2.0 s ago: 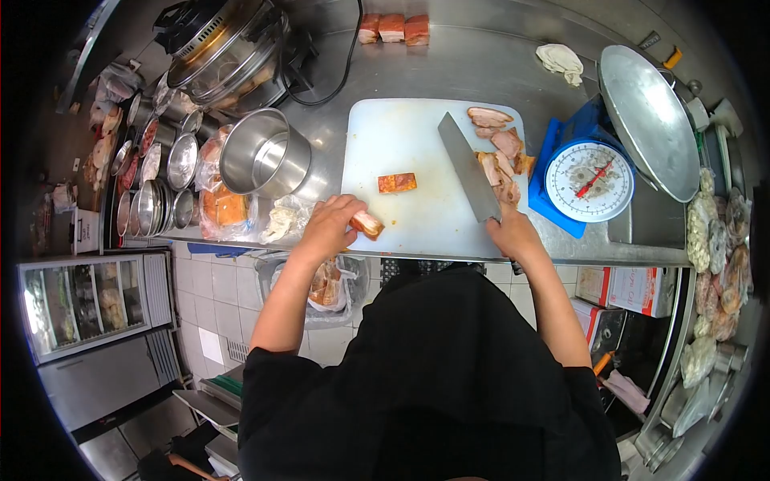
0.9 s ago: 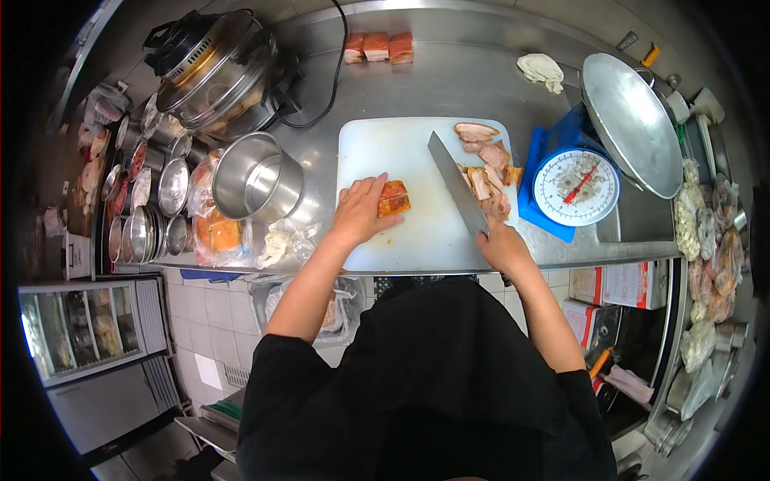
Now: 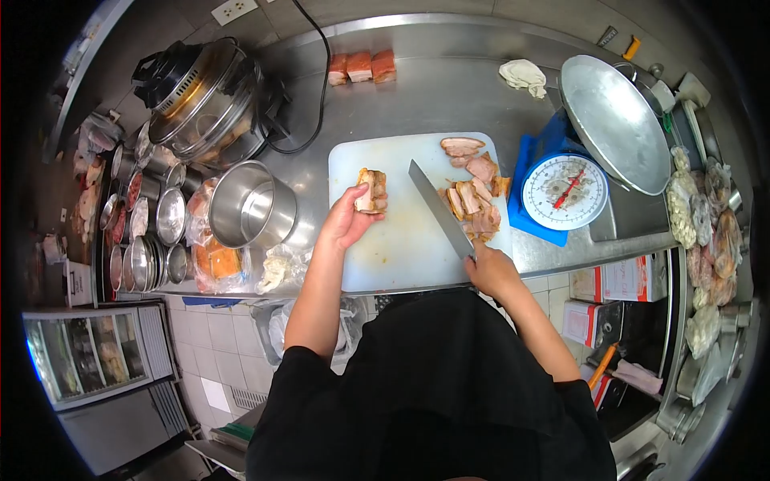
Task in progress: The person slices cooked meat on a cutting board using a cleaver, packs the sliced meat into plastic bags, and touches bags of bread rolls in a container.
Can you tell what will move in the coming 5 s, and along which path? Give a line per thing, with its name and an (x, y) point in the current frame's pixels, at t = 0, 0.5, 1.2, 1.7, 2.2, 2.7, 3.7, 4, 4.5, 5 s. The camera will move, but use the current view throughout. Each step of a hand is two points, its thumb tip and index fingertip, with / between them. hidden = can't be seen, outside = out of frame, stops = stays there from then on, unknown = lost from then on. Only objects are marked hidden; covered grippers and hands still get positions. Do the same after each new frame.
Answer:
steel cleaver: (444, 214) (443, 215) (529, 233) (480, 234) (396, 224) stops
roast pork belly block: (378, 191) (354, 148) (342, 153) stops
roast pork belly block: (365, 192) (358, 157) (348, 160) stops
left hand: (363, 180)/(380, 179) (362, 163)/(342, 146) (474, 173)/(475, 161) (411, 155)/(407, 149) (247, 254)/(256, 253) (274, 272)/(254, 263) (227, 348)/(228, 345) (218, 340)/(223, 342) (177, 281)/(177, 271) (206, 189)/(239, 164)
right hand: (469, 257)/(476, 247) (468, 258)/(474, 247) (534, 288)/(539, 285) (507, 284)/(511, 270) (429, 264)/(412, 243) (458, 240)/(453, 222) unknown

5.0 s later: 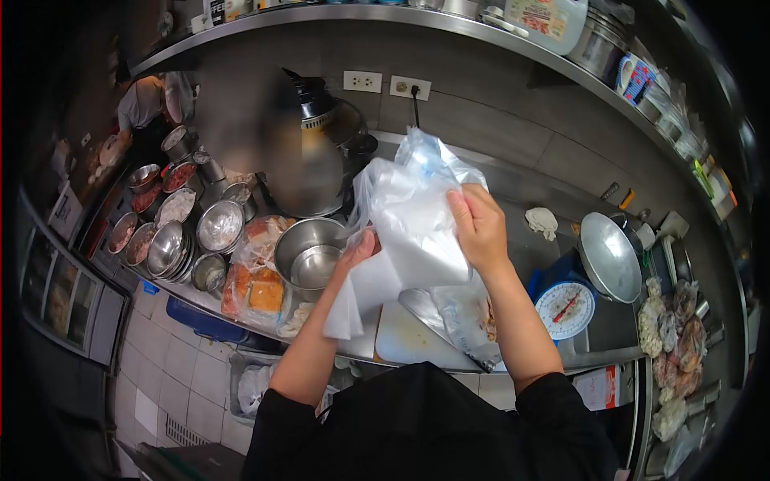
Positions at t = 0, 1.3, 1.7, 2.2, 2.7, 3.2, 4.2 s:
pack of white plastic bags: (409, 228) (352, 240) (345, 231) (343, 223) (349, 250) (355, 255) (367, 264)
clear plastic bag with blue print: hidden (472, 261) (463, 268) (491, 283) (488, 328) (501, 331) (522, 319)
left hand: (367, 226)/(390, 222) (320, 237)/(316, 226) (315, 226)/(304, 210) (312, 222)/(304, 206) (314, 249)/(312, 240) unknown
right hand: (450, 194)/(453, 194) (475, 260)/(475, 258) (478, 243)/(490, 252) (488, 254)/(482, 213) (478, 333)/(483, 325) (509, 335)/(501, 326) (508, 332)/(514, 315)

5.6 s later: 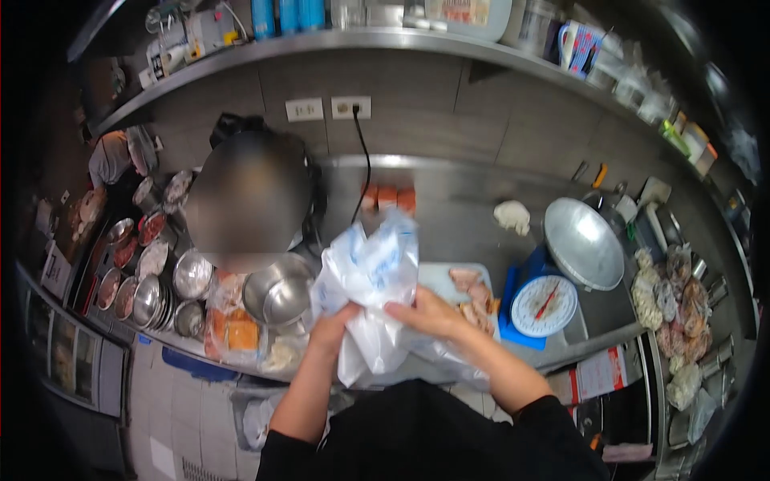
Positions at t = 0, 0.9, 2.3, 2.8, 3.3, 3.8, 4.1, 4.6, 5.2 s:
pack of white plastic bags: (371, 301) outside hidden hidden hidden hidden hidden hidden hidden
clear plastic bag with blue print: (436, 349) (320, 267) (317, 303) (385, 287) (413, 297) (410, 308) (386, 312) (453, 301) (423, 332)
left hand: (357, 295)/(350, 273) (317, 310)/(314, 293) (303, 311)/(311, 296) (324, 283)/(356, 284) (373, 306)/(377, 307) (316, 290)/(316, 295) (324, 260)/(323, 262) (359, 286)/(359, 264) (336, 311)/(336, 303)
right hand: (385, 304)/(385, 282) outside (337, 278)/(335, 268) (436, 269)/(438, 267) (480, 301)/(474, 287) (499, 314)/(503, 317) (469, 357)/(477, 330) (523, 281)/(522, 256) (512, 326)/(504, 320)

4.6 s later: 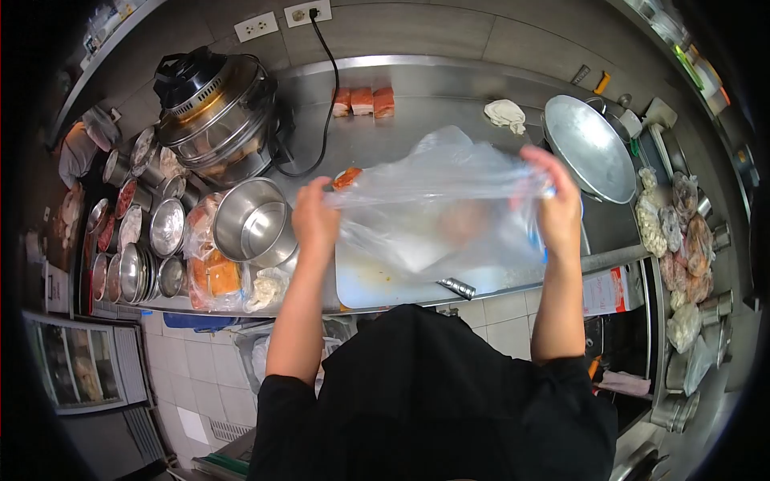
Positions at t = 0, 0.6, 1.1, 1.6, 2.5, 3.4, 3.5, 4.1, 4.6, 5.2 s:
steel cleaver: (421, 267) (421, 267) (421, 267) (421, 267) (411, 252) (436, 232) (437, 232) (430, 236) (435, 231) (424, 219)
clear plastic bag with blue print: (439, 207) (406, 248) (443, 126) (460, 127) (465, 121) stops
flat slice of cooked pork: (473, 196) (473, 196) (473, 196) (473, 196) (474, 187) (402, 240) (404, 240) (418, 245) (418, 247) (425, 246)
left hand: (329, 199)/(324, 174) (306, 232)/(306, 223) (393, 74)/(368, 37) (458, 140)/(451, 128) (475, 189)/(480, 181) (391, 243)/(393, 234) (396, 240)/(396, 232) (409, 242)/(411, 237) (411, 243)/(412, 238) (419, 238)/(420, 237)
right hand: (525, 182)/(522, 151) (512, 237)/(502, 229) (501, 160)/(501, 160) (505, 151)/(503, 152) (438, 281)/(439, 266) (460, 275)/(467, 268) (460, 274)/(467, 269) (456, 275)/(463, 268) (462, 267)/(469, 261) (447, 254)/(454, 247)

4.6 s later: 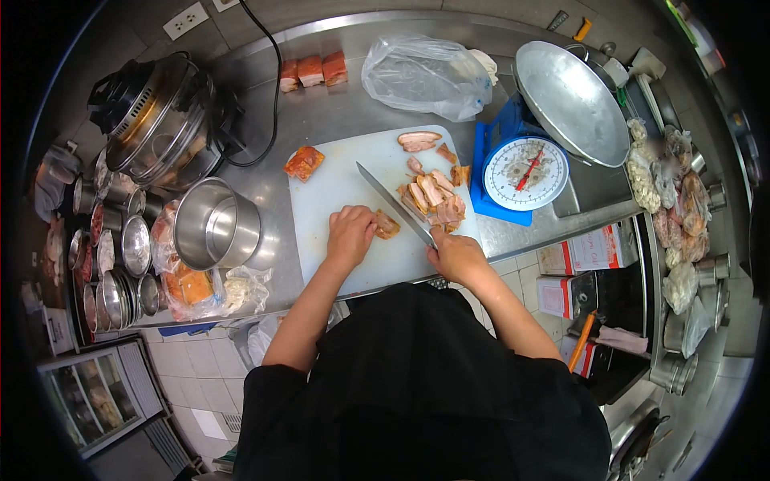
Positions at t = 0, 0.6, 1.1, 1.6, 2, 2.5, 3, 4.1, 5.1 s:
steel cleaver: (398, 207) (385, 195) (380, 185) (379, 189) (379, 188) (377, 191) (374, 192) (434, 235) (339, 230)
flat slice of cooked pork: (384, 225) (392, 222) (394, 223) (392, 222) (391, 224) (391, 224) (389, 224) (387, 224) (218, 215)
left hand: (373, 224)/(373, 218) (382, 217)/(382, 216) (379, 219)/(383, 216) (380, 217)/(381, 215) (379, 219)/(379, 217) (375, 222)/(376, 221) (375, 223)/(377, 221) (384, 231)/(381, 222) (198, 184)/(198, 188)
right hand: (431, 246)/(439, 238) (413, 233)/(421, 224) (411, 224)/(416, 213) (406, 231)/(410, 214) (407, 226)/(415, 214) (403, 234)/(409, 221) (399, 233)/(403, 210) (457, 281)/(457, 274) (376, 279)/(381, 276)

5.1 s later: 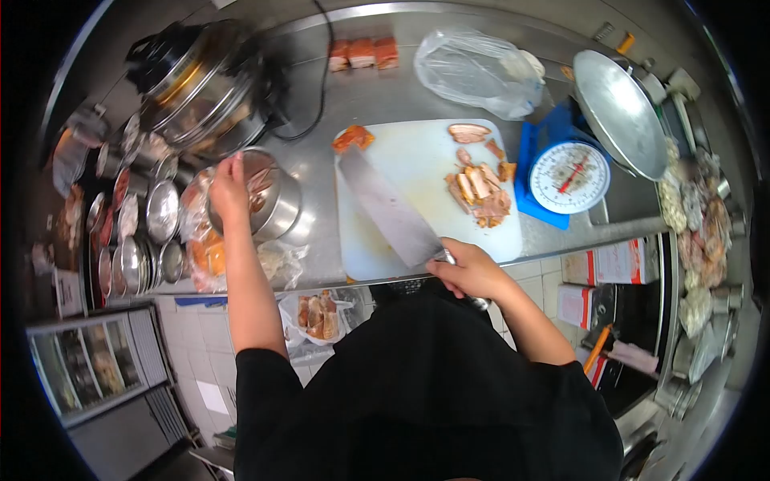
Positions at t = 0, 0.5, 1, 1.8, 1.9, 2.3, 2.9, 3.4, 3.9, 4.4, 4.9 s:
steel cleaver: (391, 210) (544, 204) (516, 193) (430, 174) (431, 163) (445, 176) (543, 209) (552, 209) (521, 186) (528, 192) (487, 210)
strip of cooked pork: (467, 186) (484, 187) (448, 188) (423, 218) (425, 217) (428, 218) (439, 161) (504, 70) stops
strip of cooked pork: hidden hidden (466, 189) (466, 189) (466, 189) (466, 189) (466, 189) (466, 189) (466, 189) (463, 171) (434, 199)
left hand: (242, 151)/(239, 156) (474, 180)/(487, 174) (440, 197)/(439, 185) (414, 232)/(410, 220) (413, 233)/(409, 221) (428, 232)/(424, 209) (447, 160)/(432, 162) (467, 159)/(473, 152) (463, 196)/(471, 180) (462, 175)/(456, 171) (428, 204)/(425, 196)
right hand: (429, 263)/(432, 261) (544, 263)/(545, 264) (529, 247)/(528, 249) (451, 227)/(460, 217) (447, 225)/(457, 212) (457, 233)/(460, 222) (547, 265)/(545, 266) (553, 263)/(552, 265) (529, 245)/(529, 245) (534, 246)/(534, 247) (511, 256)/(514, 252)

